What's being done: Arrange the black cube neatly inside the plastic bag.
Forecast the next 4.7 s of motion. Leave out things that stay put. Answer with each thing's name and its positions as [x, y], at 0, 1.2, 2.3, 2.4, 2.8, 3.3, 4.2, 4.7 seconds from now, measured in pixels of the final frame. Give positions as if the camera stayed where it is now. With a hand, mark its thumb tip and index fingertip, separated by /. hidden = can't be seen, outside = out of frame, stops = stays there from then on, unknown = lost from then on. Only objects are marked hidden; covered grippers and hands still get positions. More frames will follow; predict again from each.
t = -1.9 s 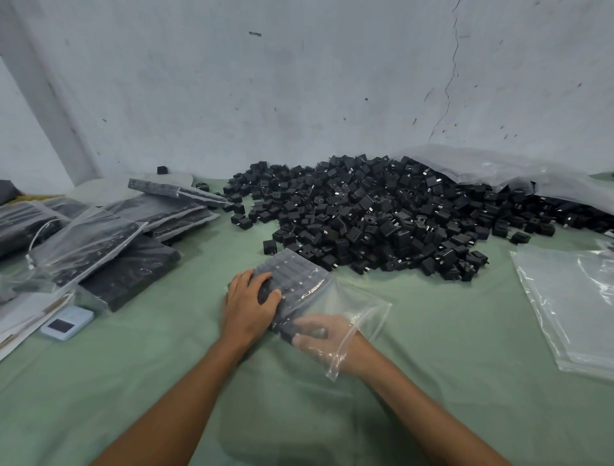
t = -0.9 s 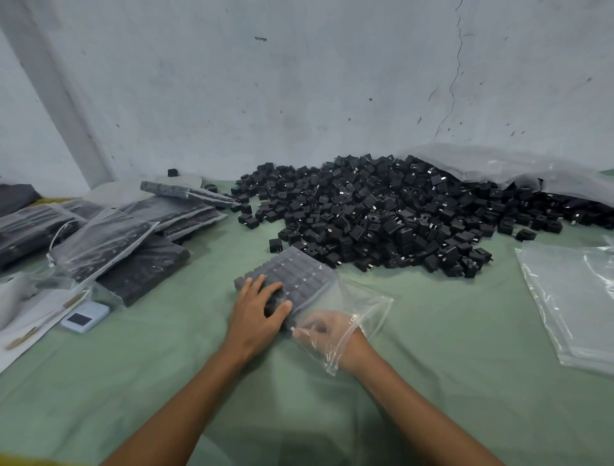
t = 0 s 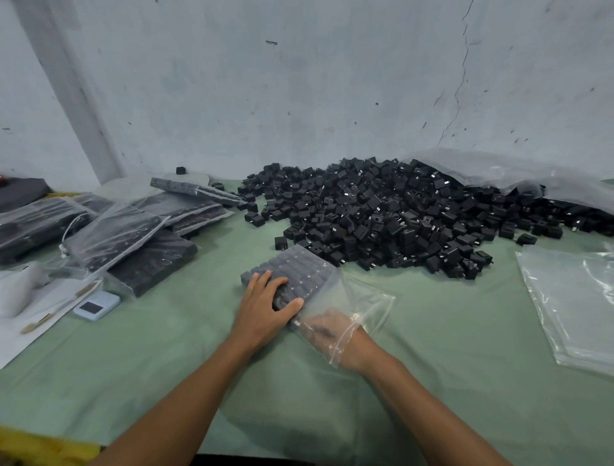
black cube charger: hidden hidden hidden [363, 260] [346, 256] [407, 289] [321, 310] [305, 311]
right hand: [301, 324]/[308, 337] [357, 226]/[374, 211] [381, 269]/[377, 262] [362, 263]/[357, 256] [347, 258]/[349, 251] [403, 294]/[399, 281] [323, 317]/[313, 306] [314, 320]/[309, 314]

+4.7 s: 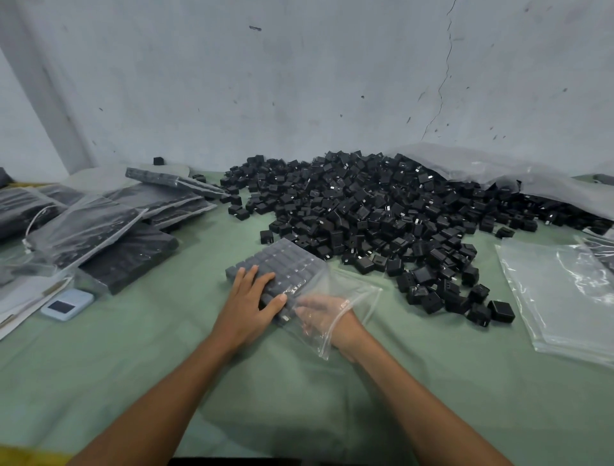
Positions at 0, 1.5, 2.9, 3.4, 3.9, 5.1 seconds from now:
black cube charger: hidden [361, 264] [315, 301] [302, 304] [299, 305] hidden
left hand: [281, 295]/[272, 273] [287, 292]/[272, 275] [288, 292]/[272, 274] [288, 293]/[272, 275] [298, 284]/[270, 269] [297, 284]/[269, 270]
right hand: [303, 315]/[298, 309] [365, 261]/[359, 257] [317, 310]/[310, 302] [318, 313]/[308, 302] [315, 315]/[309, 306] [393, 316]/[386, 309]

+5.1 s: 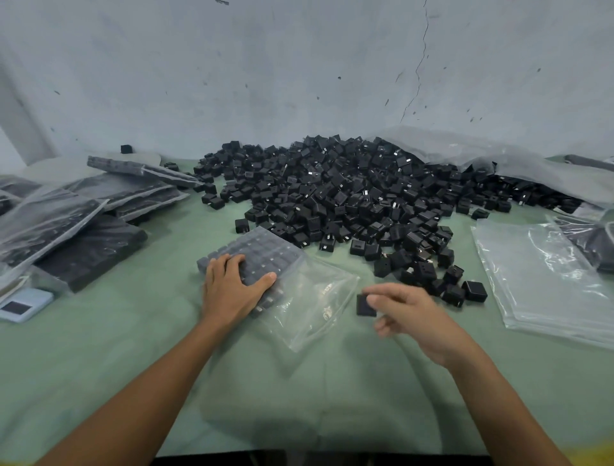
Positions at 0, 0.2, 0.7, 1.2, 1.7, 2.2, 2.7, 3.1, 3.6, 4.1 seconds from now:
black cube charger: [366, 305] [325, 315] [289, 288] [282, 287] [282, 287] hidden hidden hidden hidden hidden
black cube charger: hidden [414, 298] [414, 298] [414, 298] [414, 298] [417, 292] [408, 294] [331, 312] [301, 281] [293, 277]
left hand: [272, 273]/[243, 259] [272, 273]/[244, 258] [273, 274]/[243, 259] [273, 272]/[245, 256] [282, 265]/[251, 248] stops
right hand: [368, 301]/[360, 294] [327, 314]/[322, 311] [292, 288]/[285, 285] [294, 286]/[287, 292] [298, 294]/[290, 290] [403, 290]/[405, 284] [413, 290]/[401, 282] [332, 304]/[323, 307] [297, 287]/[298, 278] [298, 274]/[285, 275]

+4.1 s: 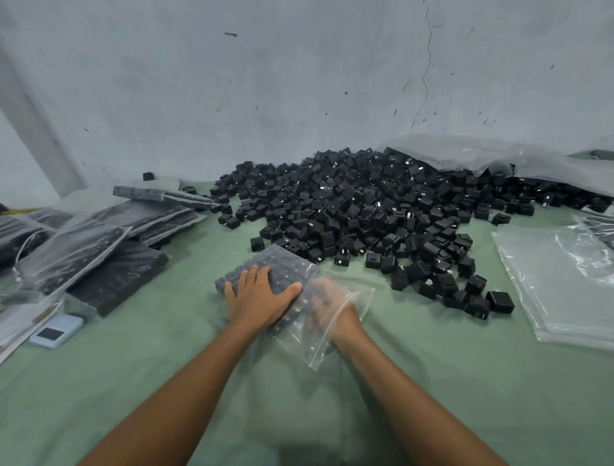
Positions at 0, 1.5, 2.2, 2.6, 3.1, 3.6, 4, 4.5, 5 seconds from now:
black cube charger: hidden [415, 270] [423, 266] [353, 329] [327, 300] [317, 293] [316, 289] [311, 295] hidden
left hand: [299, 282]/[269, 268] [307, 277]/[268, 261] [309, 275]/[268, 259] stops
right hand: [314, 290]/[301, 292] [420, 277]/[405, 261] [405, 271]/[413, 264] [353, 319]/[345, 323] [327, 286]/[325, 294] [324, 288]/[324, 285] [323, 286]/[319, 287] [315, 298]/[311, 297] [315, 311]/[305, 297]

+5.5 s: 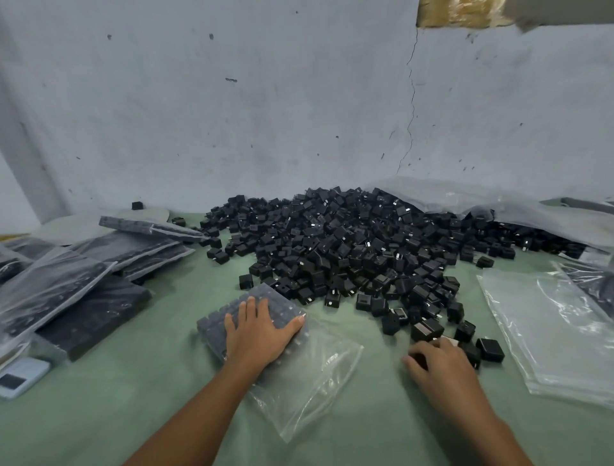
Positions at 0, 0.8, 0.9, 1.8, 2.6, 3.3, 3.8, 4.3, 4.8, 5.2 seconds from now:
black cube charger: [419, 361] [380, 369] [372, 372] [318, 344] [310, 334] [309, 331] hidden hidden hidden hidden
right hand: [405, 359]/[407, 353] [372, 364]/[364, 360] [371, 365]/[358, 362] [317, 342]/[311, 338] [324, 337]/[313, 344] [330, 340]/[326, 325] [314, 342]/[304, 344] [317, 362]/[320, 359] [309, 363]/[308, 324] [318, 388]/[326, 379]

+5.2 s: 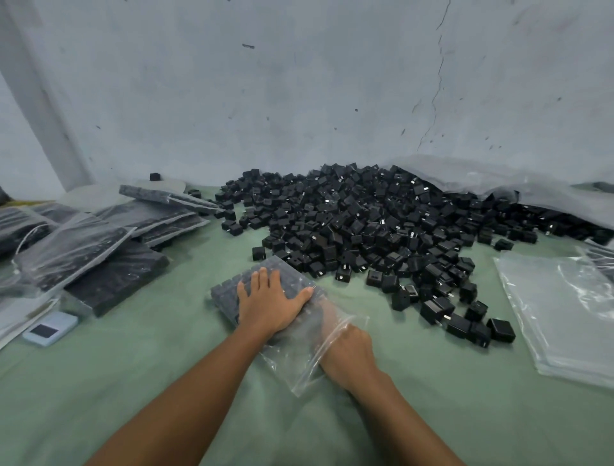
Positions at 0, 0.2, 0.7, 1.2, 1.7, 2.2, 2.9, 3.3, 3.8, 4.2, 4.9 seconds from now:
clear plastic zip bag with black cubes: [287, 318] [287, 318] [287, 319] [291, 308] [288, 309] [289, 309] [290, 306] [286, 303] [283, 304] [289, 306] [283, 307]
black cube charger: hidden hidden [432, 311] [432, 311] [432, 311] [433, 308] [365, 337] [337, 339] [315, 342] [298, 344] [300, 341]
left hand: [311, 286]/[274, 266] [309, 283]/[274, 266] [286, 299]/[274, 280] [293, 291]/[278, 273] [288, 291]/[273, 277] [297, 306]/[295, 292] [327, 337]/[315, 341] [330, 327]/[318, 332] [308, 324]/[309, 322] [264, 340]/[270, 304] [317, 386]/[305, 379]
right hand: [325, 355]/[333, 347] [323, 336]/[322, 325] [315, 341]/[308, 328] [313, 331]/[307, 307] [333, 335]/[330, 335] [432, 317]/[429, 294] [366, 338]/[359, 333] [327, 345]/[327, 349] [304, 355]/[300, 343] [301, 355]/[304, 336] [316, 352]/[302, 349]

